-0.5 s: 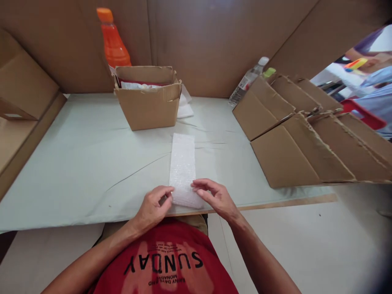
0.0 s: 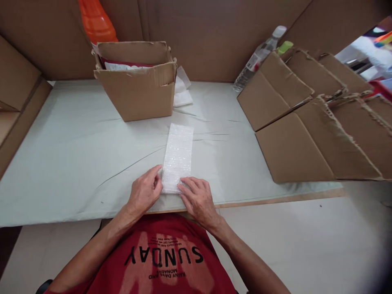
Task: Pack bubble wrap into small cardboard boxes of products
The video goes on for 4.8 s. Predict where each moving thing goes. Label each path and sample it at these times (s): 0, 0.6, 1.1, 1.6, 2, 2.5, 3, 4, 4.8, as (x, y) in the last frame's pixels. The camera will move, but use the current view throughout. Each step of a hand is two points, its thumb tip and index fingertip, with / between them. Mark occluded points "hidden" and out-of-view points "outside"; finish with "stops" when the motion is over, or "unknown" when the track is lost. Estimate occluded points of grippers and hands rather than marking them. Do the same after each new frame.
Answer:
small cardboard box with white and blue snack packets: (137, 83) (137, 83) (137, 83) (137, 83) (137, 83) (137, 83) (137, 83) (105, 126) (121, 130)
bubble wrap sheet: (178, 159) (179, 160) (179, 165) (175, 173) (172, 184) (168, 180) (184, 174) (125, 123) (135, 142)
left hand: (157, 181)/(163, 168) (164, 181)/(171, 168) (165, 185)/(174, 174) (164, 185)/(169, 173) (160, 188)/(168, 175) (160, 179)/(151, 159) (141, 124)/(140, 98) (106, 160)/(115, 156) (102, 169)/(93, 153)
right hand: (182, 192)/(177, 186) (185, 192)/(179, 184) (185, 191)/(182, 181) (181, 194)/(178, 184) (180, 192)/(176, 183) (176, 186)/(173, 177) (185, 176)/(182, 171) (131, 122)/(135, 123) (187, 149)/(187, 134)

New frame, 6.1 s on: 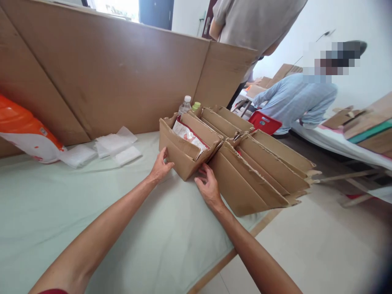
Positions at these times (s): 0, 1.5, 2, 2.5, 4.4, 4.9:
small cardboard box with red snack packets: outside outside outside outside (20, 202) (22, 201)
left hand: (175, 162)/(167, 145) outside outside unknown

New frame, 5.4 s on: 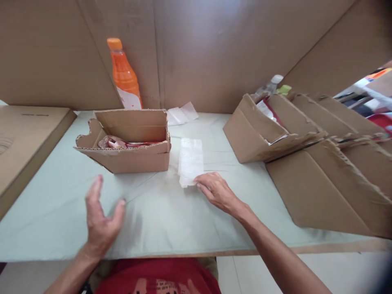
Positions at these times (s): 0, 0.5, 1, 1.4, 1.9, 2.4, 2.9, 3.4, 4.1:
bubble wrap sheet: (191, 162) (187, 183) (186, 195) (187, 192) (186, 193) (185, 200) (179, 210) (182, 214) (157, 142)
left hand: (127, 197)/(104, 176) (176, 197)/(174, 175) (179, 213)/(184, 196) (173, 202)/(177, 192) (181, 207)/(183, 192) (177, 204)/(178, 191) (171, 208)/(159, 186) (167, 211)/(166, 189) (104, 182)/(105, 170)
right hand: (197, 184)/(191, 184) (206, 201)/(202, 193) (197, 212)/(191, 209) (197, 216)/(193, 207) (195, 216)/(187, 209) (194, 219)/(189, 209) (189, 216)/(184, 211) (182, 218)/(179, 211) (148, 132)/(152, 136)

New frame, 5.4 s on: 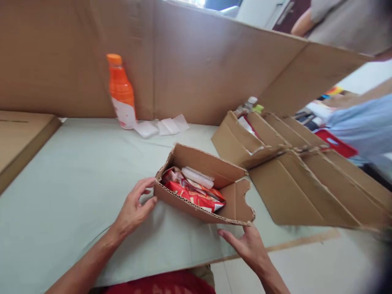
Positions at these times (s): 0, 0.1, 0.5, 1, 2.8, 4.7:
small cardboard box with red snack packets: (203, 188) (203, 191) (214, 193) (291, 203) (303, 202) (303, 202)
bubble wrap sheet: (198, 177) (198, 177) (198, 177) (198, 177) (198, 177) (191, 183)
left hand: (156, 196)/(157, 183) (158, 198)/(157, 187) (182, 195)/(173, 183) (250, 220)/(247, 191) (251, 260)/(233, 210) (293, 209)/(258, 184)
right hand: (219, 224)/(227, 202) (225, 234)/(235, 201) (228, 232)/(249, 199) (268, 234)/(308, 233) (247, 238)/(245, 224) (301, 189)/(297, 189)

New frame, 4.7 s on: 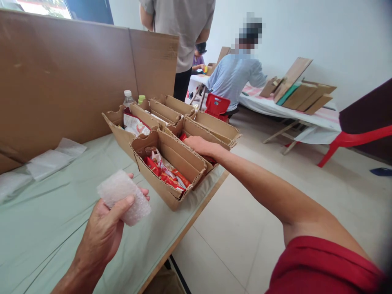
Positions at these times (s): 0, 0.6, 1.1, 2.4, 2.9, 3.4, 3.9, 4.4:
bunch of bubble wrap pieces: hidden (120, 164) (92, 192) (72, 214) (75, 212) (77, 211) (108, 177) (52, 213)
left hand: (137, 191)/(131, 176) (140, 162)/(122, 142) (102, 189)/(102, 173) (53, 221)/(45, 205) unknown
right hand: (183, 151)/(185, 152) (197, 107)/(194, 110) (197, 125)/(204, 133) (184, 118)/(183, 120) (176, 115)/(178, 113) (179, 116)/(182, 113) (98, 122)/(98, 133) (166, 128)/(166, 127)

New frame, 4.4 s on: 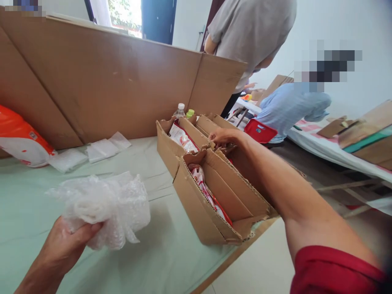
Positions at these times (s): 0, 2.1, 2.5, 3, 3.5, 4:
bubble wrap sheet: hidden hidden hidden (183, 101) (91, 149) (87, 146)
bunch of bubble wrap pieces: (103, 208) (153, 208) (38, 257) (40, 155) (50, 159) (59, 155)
left hand: (105, 218)/(102, 203) (147, 229)/(150, 197) (56, 250)/(68, 232) (53, 164)/(47, 155) (65, 159)/(51, 149) (76, 165)/(67, 151)
right hand: (210, 148)/(208, 147) (142, 145)/(137, 147) (175, 141)/(171, 141) (181, 99)/(181, 96) (80, 157)/(82, 148) (85, 155)/(78, 146)

